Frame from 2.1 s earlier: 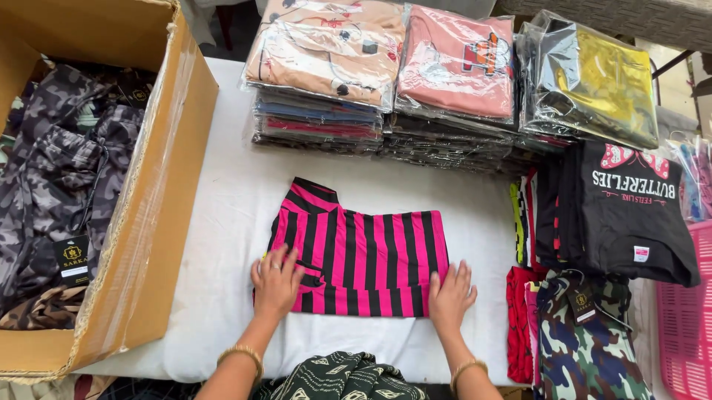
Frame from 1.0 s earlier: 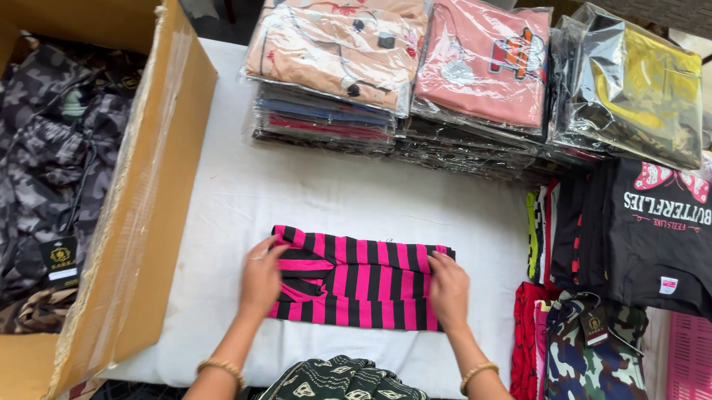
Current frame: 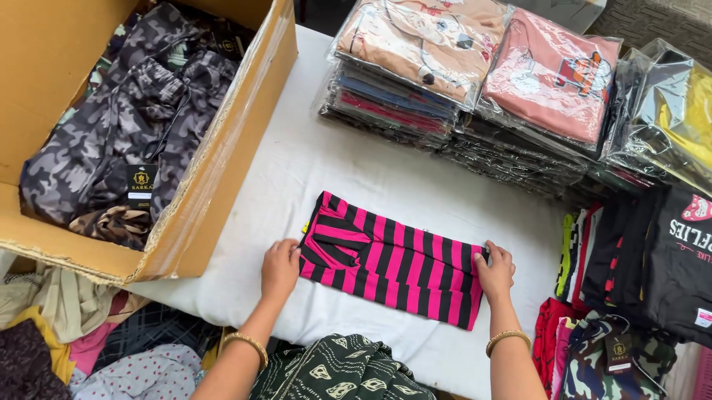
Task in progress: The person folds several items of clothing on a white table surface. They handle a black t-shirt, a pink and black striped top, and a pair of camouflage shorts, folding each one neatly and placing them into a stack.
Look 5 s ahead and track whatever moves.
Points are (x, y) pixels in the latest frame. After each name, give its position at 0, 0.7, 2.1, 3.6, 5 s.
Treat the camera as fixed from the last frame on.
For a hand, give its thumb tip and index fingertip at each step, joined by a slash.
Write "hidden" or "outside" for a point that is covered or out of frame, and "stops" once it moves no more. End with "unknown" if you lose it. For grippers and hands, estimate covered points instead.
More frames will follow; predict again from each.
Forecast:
pink and black striped top: (392, 263) (389, 258) (346, 252) (421, 239) (413, 236)
left hand: (299, 250)/(298, 244) (297, 273)/(287, 268) (319, 270)/(308, 263) (354, 272)/(371, 263) (409, 222)/(411, 192)
right hand: (477, 256)/(488, 243) (456, 298)/(468, 278) (360, 212)/(349, 199) (464, 308)/(463, 292) (426, 230)/(440, 207)

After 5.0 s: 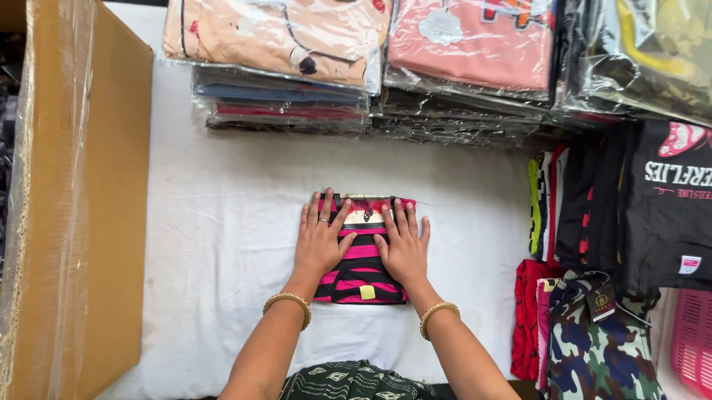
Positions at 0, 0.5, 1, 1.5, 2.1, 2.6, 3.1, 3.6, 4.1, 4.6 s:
pink and black striped top: (363, 249) (376, 253) (361, 259) outside (610, 357) outside outside outside outside outside
left hand: (355, 233)/(348, 199) (333, 260)/(322, 230) (321, 266)/(316, 262) (494, 344)/(496, 316) (558, 393)/(570, 358) outside (681, 215)/(700, 178) (633, 237)/(646, 195) (490, 297)/(505, 264) (120, 254)/(118, 237)
right hand: (376, 236)/(385, 206) (369, 317)/(380, 282) (384, 274)/(391, 264) (587, 352)/(580, 335) (616, 365)/(615, 353) outside outside (704, 211)/(711, 205) (628, 147)/(665, 115) (573, 192)/(580, 176)

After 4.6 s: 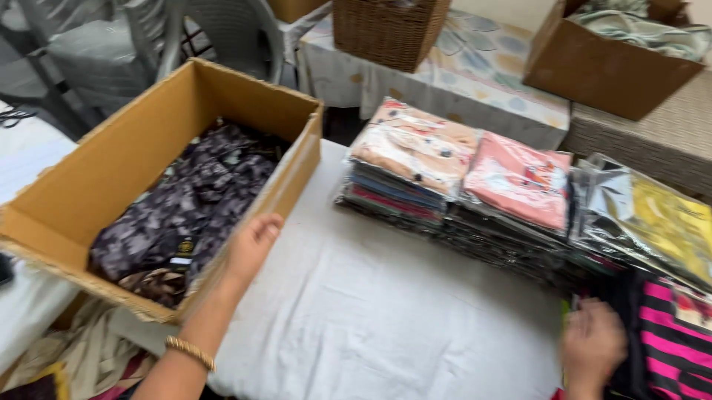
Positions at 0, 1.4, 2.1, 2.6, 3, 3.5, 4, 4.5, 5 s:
grey camouflage pants: (184, 206) (328, 222) (403, 299) (389, 321) (425, 307) (417, 309) (415, 321) (438, 318) (459, 332)
left hand: (276, 229)/(278, 221) (417, 329)/(436, 319) (351, 283)/(371, 261) (349, 325)/(361, 311) (372, 268)/(376, 261) (329, 251)/(333, 250) (339, 276)/(339, 268) (386, 308)/(397, 292) (378, 317)/(382, 310)
right hand: (577, 312)/(584, 303) (410, 306)/(416, 296) (424, 339)/(430, 327) (449, 347)/(453, 336) (550, 315)/(543, 307) (368, 387)/(366, 370) outside/(353, 388) (392, 347)/(400, 335) (388, 334)/(395, 318)

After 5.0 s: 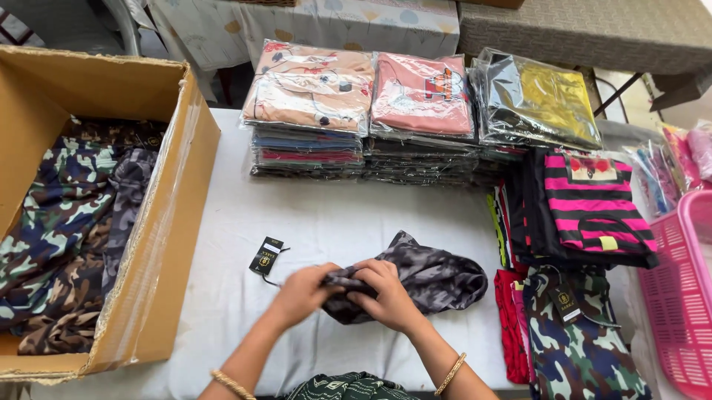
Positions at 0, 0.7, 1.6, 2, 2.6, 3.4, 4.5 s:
grey camouflage pants: (409, 280) (388, 289) (393, 291) (385, 290) (389, 286) (295, 273) (367, 237)
left hand: (338, 286)/(340, 278) (346, 332)/(327, 284) (331, 305)/(339, 280) (326, 293)/(332, 268) (298, 285)/(305, 266) (134, 233)/(125, 226) (206, 173)/(200, 158)
right hand: (353, 298)/(354, 281) (340, 302)/(343, 290) (340, 308)/(338, 290) (339, 315)/(337, 305) (334, 302)/(336, 282) (374, 335)/(366, 325) (526, 220)/(527, 214)

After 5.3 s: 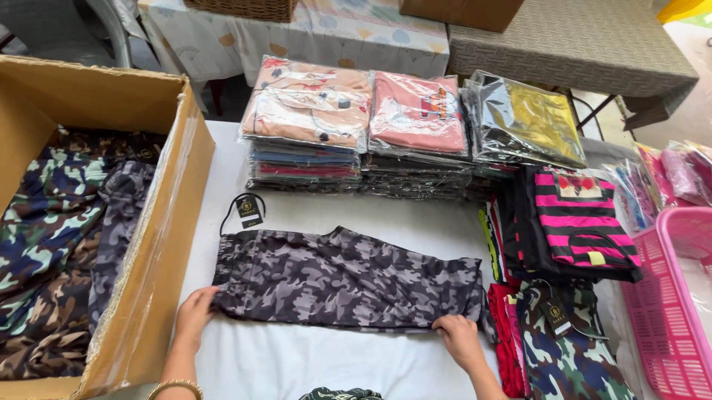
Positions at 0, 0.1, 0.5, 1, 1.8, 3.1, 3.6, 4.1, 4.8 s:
grey camouflage pants: (347, 280) (347, 283) (344, 283) (335, 289) (347, 277) (326, 282) (331, 284) (363, 282) (351, 281)
left hand: (210, 292)/(217, 289) (218, 296)/(216, 291) (261, 284)/(255, 264) (298, 291)/(280, 257) (289, 287)/(289, 263) (321, 294)/(323, 290) (321, 317)/(309, 283) stops
right hand: (439, 330)/(436, 326) (438, 329)/(435, 326) (382, 292)/(386, 288) (415, 272)/(417, 258) (544, 295)/(554, 288) (384, 302)/(386, 269) (421, 251)/(416, 242) (504, 306)/(500, 301) (514, 286)/(520, 283)

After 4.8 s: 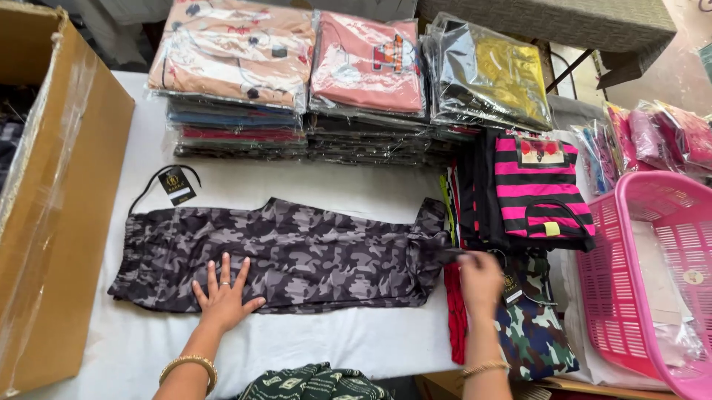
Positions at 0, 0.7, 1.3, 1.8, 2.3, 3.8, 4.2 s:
grey camouflage pants: (295, 258) (315, 257) (313, 256) (307, 258) (306, 258) (319, 257) (278, 255)
left hand: (264, 301)/(248, 259) (263, 300)/(246, 259) (261, 301)/(245, 259) (258, 299)/(241, 258) (257, 299)/(240, 257) (313, 311)/(319, 300) (270, 260)/(289, 259)
right hand: (465, 257)/(471, 253) (539, 269)/(545, 272) (454, 232)/(463, 227) (514, 277)/(525, 261) (515, 269)/(523, 273) (564, 253)/(553, 253) (366, 237)/(356, 232)

